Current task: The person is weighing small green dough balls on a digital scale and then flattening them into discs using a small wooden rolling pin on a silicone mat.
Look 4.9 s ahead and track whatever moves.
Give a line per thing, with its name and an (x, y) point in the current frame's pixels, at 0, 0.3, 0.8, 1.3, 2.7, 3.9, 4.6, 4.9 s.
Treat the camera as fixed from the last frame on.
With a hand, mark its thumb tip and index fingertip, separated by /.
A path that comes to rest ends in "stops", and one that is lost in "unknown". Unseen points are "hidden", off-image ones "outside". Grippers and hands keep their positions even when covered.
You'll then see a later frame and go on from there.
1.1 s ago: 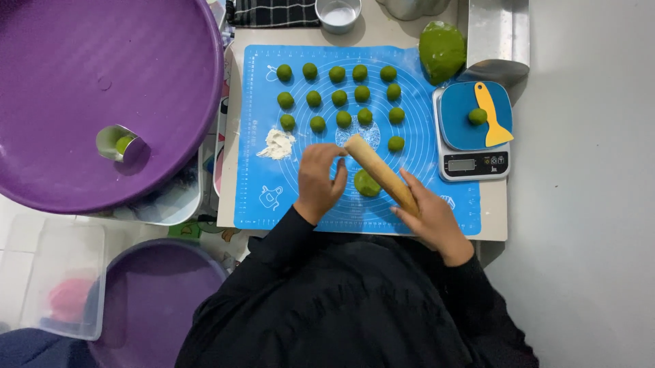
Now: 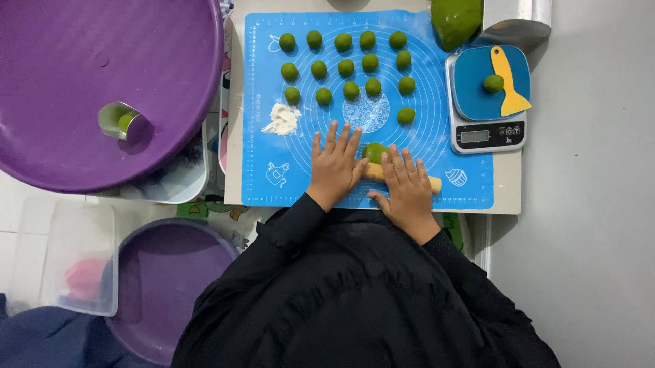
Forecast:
wooden rolling pin: (381, 174) (382, 164) (382, 140) (381, 151) (374, 158) (372, 149) (351, 136) (356, 134)
flattened green dough disc: (375, 155) (376, 153) (379, 148) (376, 142) (378, 149) (376, 139) (361, 133) (360, 137)
left hand: (369, 158)/(361, 127) (376, 147)/(363, 112) (380, 113)/(361, 73) (381, 135)/(363, 92) (378, 167)/(377, 133) (388, 156)/(377, 104) (366, 148)/(349, 118) (347, 141)/(357, 124)
right hand: (365, 194)/(382, 153) (375, 167)/(385, 131) (387, 121)/(398, 86) (384, 139)/(397, 105) (377, 168)/(377, 133) (381, 155)/(387, 120) (363, 170)/(380, 132) (364, 170)/(378, 134)

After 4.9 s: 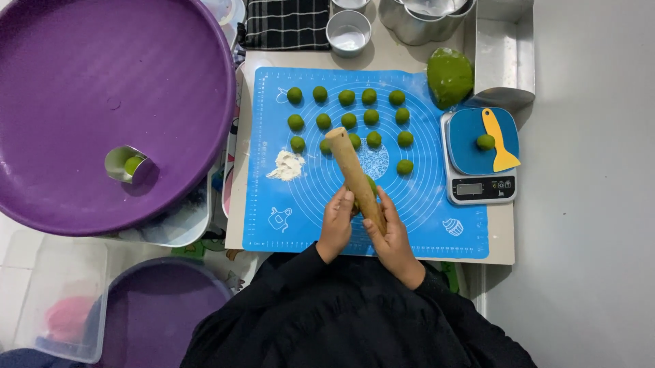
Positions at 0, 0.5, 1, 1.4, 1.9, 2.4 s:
wooden rolling pin: (359, 186) (367, 189) (393, 190) (398, 131) (360, 74) (359, 69)
flattened green dough disc: (364, 192) (355, 197) (341, 192) (347, 203) stops
left hand: (351, 194)/(361, 177) (344, 196)/(360, 190) (343, 190)/(345, 184) (350, 196)/(350, 190) (347, 201)/(349, 190) (352, 207)/(348, 183)
right hand: (367, 220)/(380, 187) (370, 224)/(377, 190) (397, 219)/(386, 200) (396, 167)/(406, 138) (382, 90)/(371, 63) (376, 89)/(374, 73)

